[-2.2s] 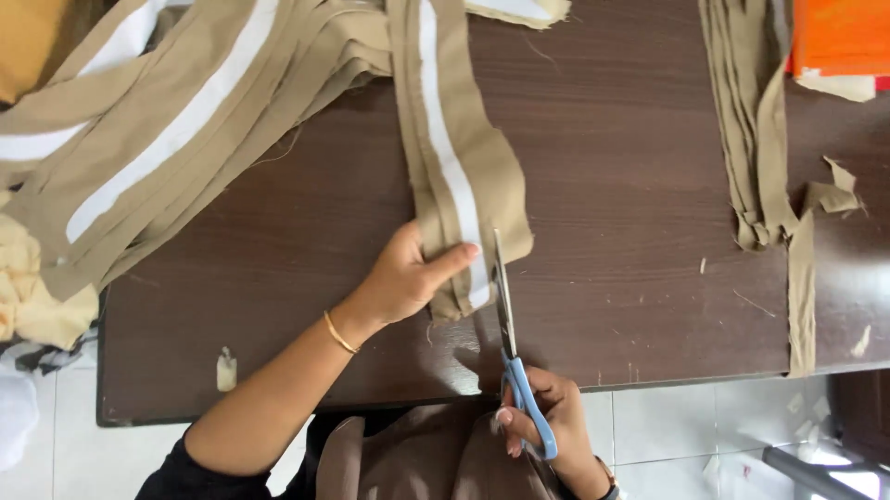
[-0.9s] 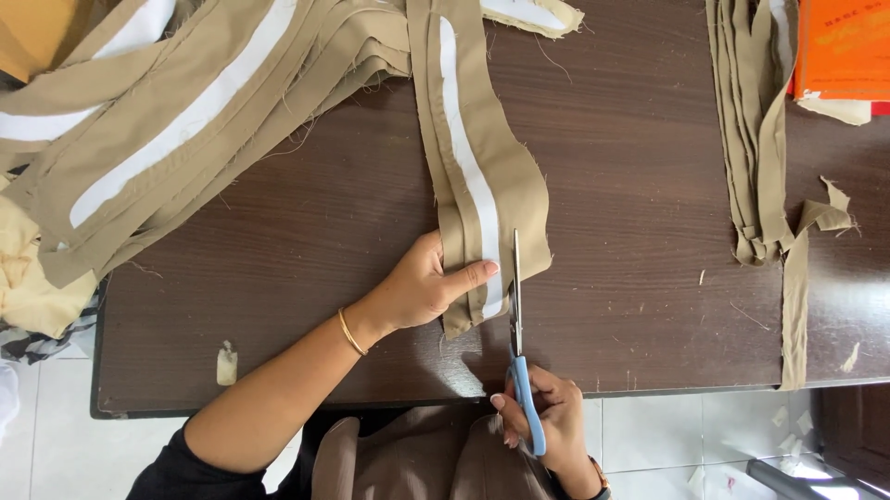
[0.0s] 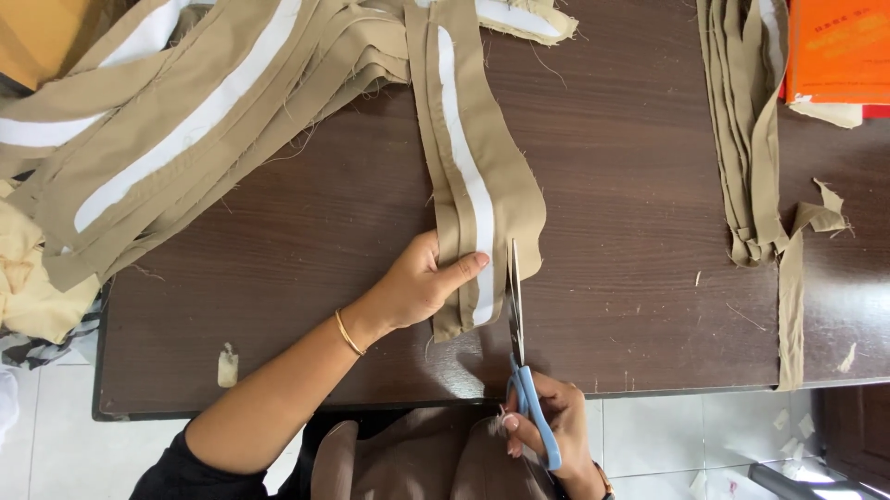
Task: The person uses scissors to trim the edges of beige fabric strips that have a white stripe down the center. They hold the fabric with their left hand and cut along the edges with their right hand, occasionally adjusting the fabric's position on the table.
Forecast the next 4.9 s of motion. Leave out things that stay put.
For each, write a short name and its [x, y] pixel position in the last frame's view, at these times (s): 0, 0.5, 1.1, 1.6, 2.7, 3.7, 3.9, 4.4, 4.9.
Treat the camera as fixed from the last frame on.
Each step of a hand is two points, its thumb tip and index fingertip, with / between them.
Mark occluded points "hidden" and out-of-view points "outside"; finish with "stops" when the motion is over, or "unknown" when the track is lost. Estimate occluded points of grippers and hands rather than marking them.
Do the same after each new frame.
blue-handled scissors: [519, 354] [514, 339] [513, 339] [511, 342] [508, 336] [506, 344] [506, 344] [504, 340] [496, 352]
beige fabric strip with white stripe: [470, 178] [474, 182] [476, 189] [484, 206] [483, 210] [480, 235] [478, 236] [479, 237] [468, 245]
left hand: [489, 258]/[498, 264] [493, 262]/[453, 280] [489, 253]/[492, 261] [483, 244]/[497, 226] [484, 247]/[494, 239] [484, 244]/[460, 274] [484, 244]/[456, 275] [485, 244]/[470, 271] [467, 224]/[487, 212]
right hand: [500, 413]/[512, 420] [488, 393]/[505, 404] [488, 394]/[509, 409] [486, 401]/[502, 411] [479, 389]/[501, 406] [475, 399]/[495, 410] [476, 401]/[495, 410] [474, 393]/[494, 410] [469, 410]/[487, 421]

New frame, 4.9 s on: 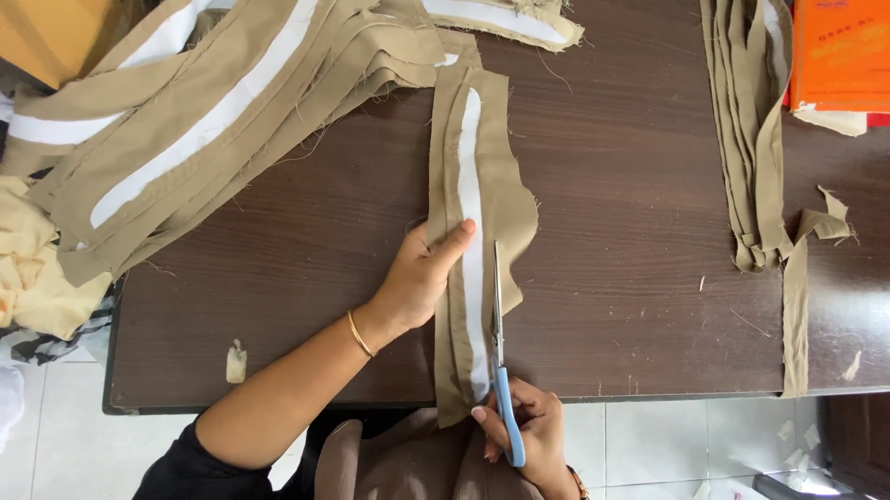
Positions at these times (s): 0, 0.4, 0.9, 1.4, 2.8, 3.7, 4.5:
beige fabric strip with white stripe: [473, 247] [486, 262] [485, 264] [487, 264] [494, 284] [492, 310] [493, 317]
left hand: [472, 226]/[491, 215] [487, 246]/[487, 267] [485, 246]/[506, 238] [486, 246]/[470, 277] [494, 255]/[480, 284] [488, 252]/[509, 236] [491, 255]/[509, 254]
right hand: [472, 411]/[490, 422] [479, 405]/[496, 414] [474, 392]/[493, 413] [476, 396]/[497, 417] [479, 397]/[497, 415] [484, 413]/[499, 418] [474, 397]/[496, 420]

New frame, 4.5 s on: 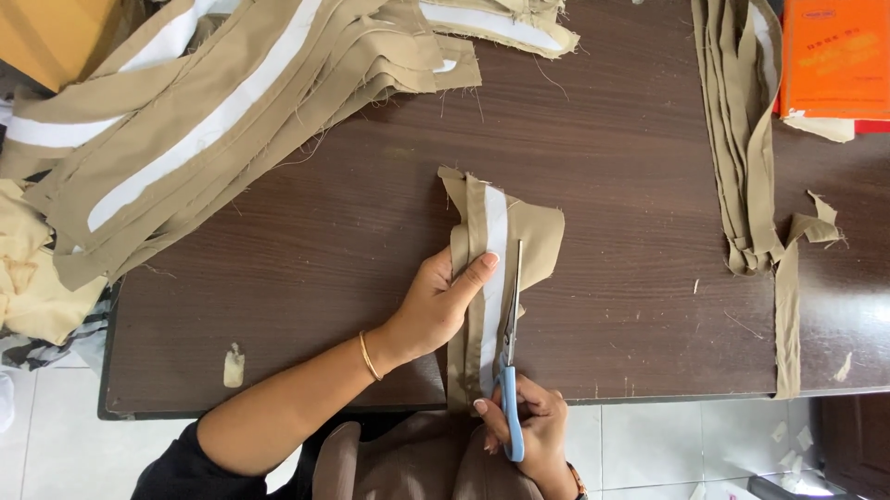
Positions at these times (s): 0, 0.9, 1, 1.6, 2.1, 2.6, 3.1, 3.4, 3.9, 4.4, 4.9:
blue-handled scissors: [509, 353] [519, 350] [518, 349] [506, 368] [507, 361] [505, 356] [495, 364] [493, 372] [495, 359] [493, 360] [498, 364]
beige fabric strip with white stripe: [492, 319] [500, 332] [499, 335] [477, 330] [485, 324] [483, 319] [470, 330] [464, 339] [461, 338] [456, 338] [453, 346]
left hand: [490, 259]/[508, 258] [504, 278]/[513, 289] [505, 279]/[513, 289] [468, 237]/[500, 246] [484, 253]/[500, 218] [484, 255]/[499, 219] [471, 252]/[485, 227] [464, 240]/[475, 211] [470, 245]/[484, 223] [468, 246]/[479, 212] [470, 245]/[474, 262]
right hand: [473, 399]/[495, 422] [484, 399]/[499, 418] [482, 399]/[498, 417] [475, 417]/[501, 432] [476, 418]/[491, 419] [469, 403]/[489, 418] [462, 411]/[486, 428] [460, 426]/[482, 431] [461, 406]/[482, 417] [458, 405]/[481, 426] [464, 419]/[484, 421]

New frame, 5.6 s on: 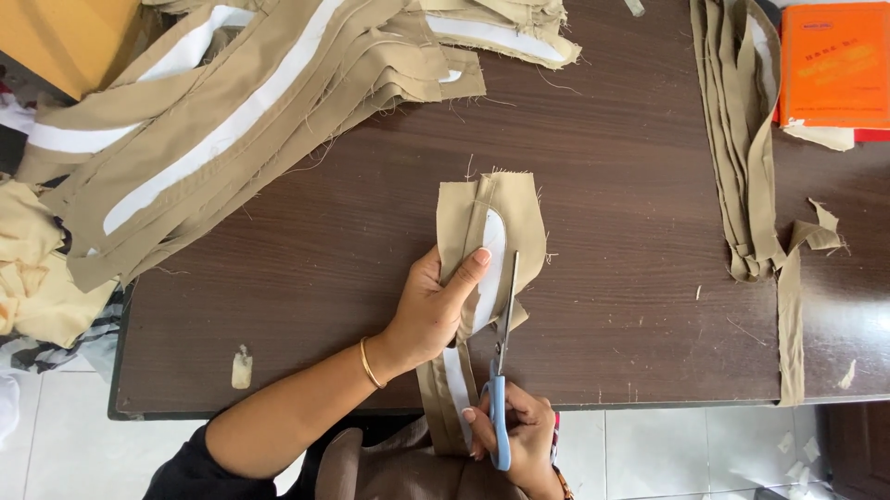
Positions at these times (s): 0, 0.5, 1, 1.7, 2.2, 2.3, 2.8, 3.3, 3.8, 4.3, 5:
blue-handled scissors: [499, 362] [515, 357] [512, 356] [531, 357] [526, 357] [525, 357] [544, 362] [545, 356] [551, 362] [558, 366] [566, 370]
beige fabric strip with white stripe: [453, 350] [457, 356] [456, 357] [456, 362] [456, 363] [454, 363] [448, 365] [449, 366] [445, 366] [441, 367] [443, 377]
left hand: [482, 255]/[498, 245] [497, 270]/[511, 269] [499, 273]/[508, 274] [505, 274]/[488, 302] [503, 274]/[486, 299] [502, 272]/[499, 293] [504, 275]/[495, 302] [505, 280]/[523, 288] [506, 285]/[483, 310] [504, 288]/[483, 312] [510, 309]/[531, 313]
right hand: [462, 408]/[486, 428] [476, 406]/[493, 415] [474, 399]/[494, 421] [493, 410]/[508, 417] [490, 400]/[510, 420] [488, 401]/[509, 421] [519, 425]/[529, 420] [515, 407]/[534, 418] [526, 413]/[550, 426] [535, 415]/[560, 427] [546, 431]/[572, 424]

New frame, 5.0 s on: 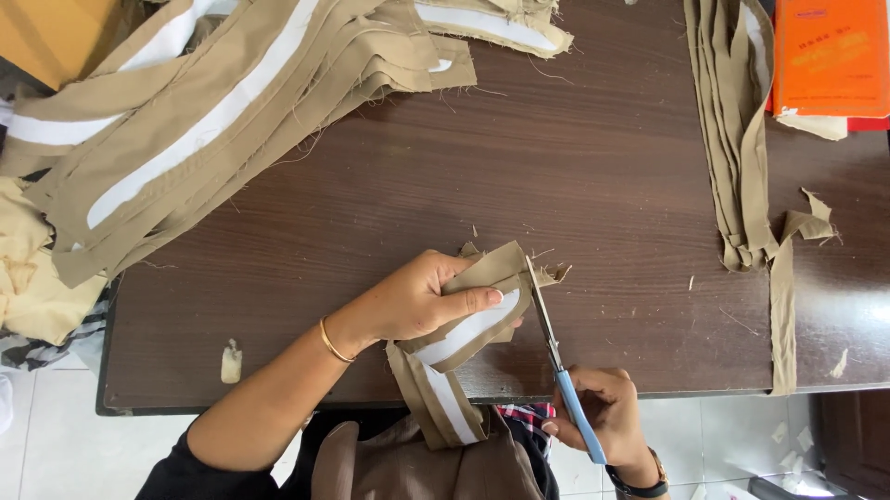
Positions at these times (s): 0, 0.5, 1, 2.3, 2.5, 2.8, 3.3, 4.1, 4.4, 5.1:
blue-handled scissors: [558, 361] [556, 358] [560, 364] [562, 346] [572, 309] [523, 360] [592, 258] [480, 368] [601, 326] [597, 338]
beige fabric strip with white stripe: [432, 368] [432, 368] [434, 373] [434, 375] [426, 352] [395, 261] [193, 286] [374, 218] [407, 195] [498, 254]
beige fabric strip with white stripe: [214, 121] [214, 121] [214, 121] [214, 121] [214, 121] [214, 121] [214, 121] [214, 121] [214, 121] [244, 90]
left hand: [499, 299]/[521, 303] [499, 300]/[503, 315] [501, 310]/[498, 325] [500, 308]/[489, 318] [481, 273]/[512, 262] [299, 144]/[336, 98] outside outside outside [173, 179]/[169, 154]
right hand: [538, 422]/[564, 415] [533, 407]/[560, 417] [544, 428]/[567, 419] [542, 406]/[565, 409] [551, 370]/[569, 379] [534, 422]/[556, 422] [573, 322]/[615, 318] [478, 473]/[478, 414] [551, 403]/[569, 378] [594, 403]/[617, 384]

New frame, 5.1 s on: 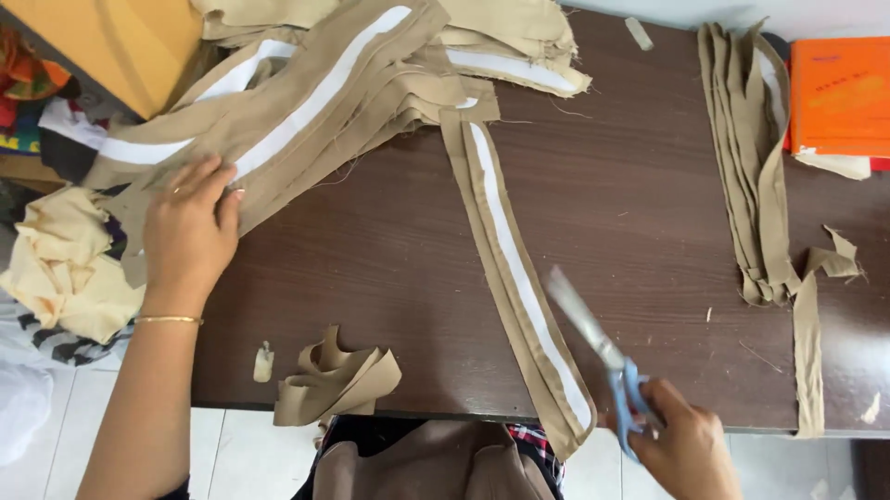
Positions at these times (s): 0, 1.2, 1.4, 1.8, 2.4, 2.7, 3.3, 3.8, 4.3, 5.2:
blue-handled scissors: [613, 361] [555, 262] [553, 232] [638, 204] [659, 296] [502, 416] [564, 295] [592, 242] [577, 291] [494, 345]
beige fabric strip with white stripe: [517, 275] [566, 286] [568, 274] [570, 254] stops
beige fabric strip with white stripe: [299, 118] [303, 128] [288, 133] [304, 122] [384, 302] [441, 376] [451, 263] [436, 238] [418, 185] [415, 194]
left hand: [234, 190]/[233, 168] [141, 236]/[136, 239] [85, 236]/[84, 236] [164, 213]/[172, 209] [232, 421]/[311, 435] outside [374, 210]/[360, 194] [506, 280]/[520, 290] [446, 208]/[422, 146] [445, 213]/[420, 146]
right hand: [609, 426]/[633, 409] [543, 327]/[577, 297] [545, 290]/[578, 263] [577, 267]/[610, 252] [575, 378]/[595, 337] outside/[494, 467] [513, 366]/[536, 348] [526, 326]/[563, 301] [565, 346]/[530, 334] [466, 431]/[474, 395]

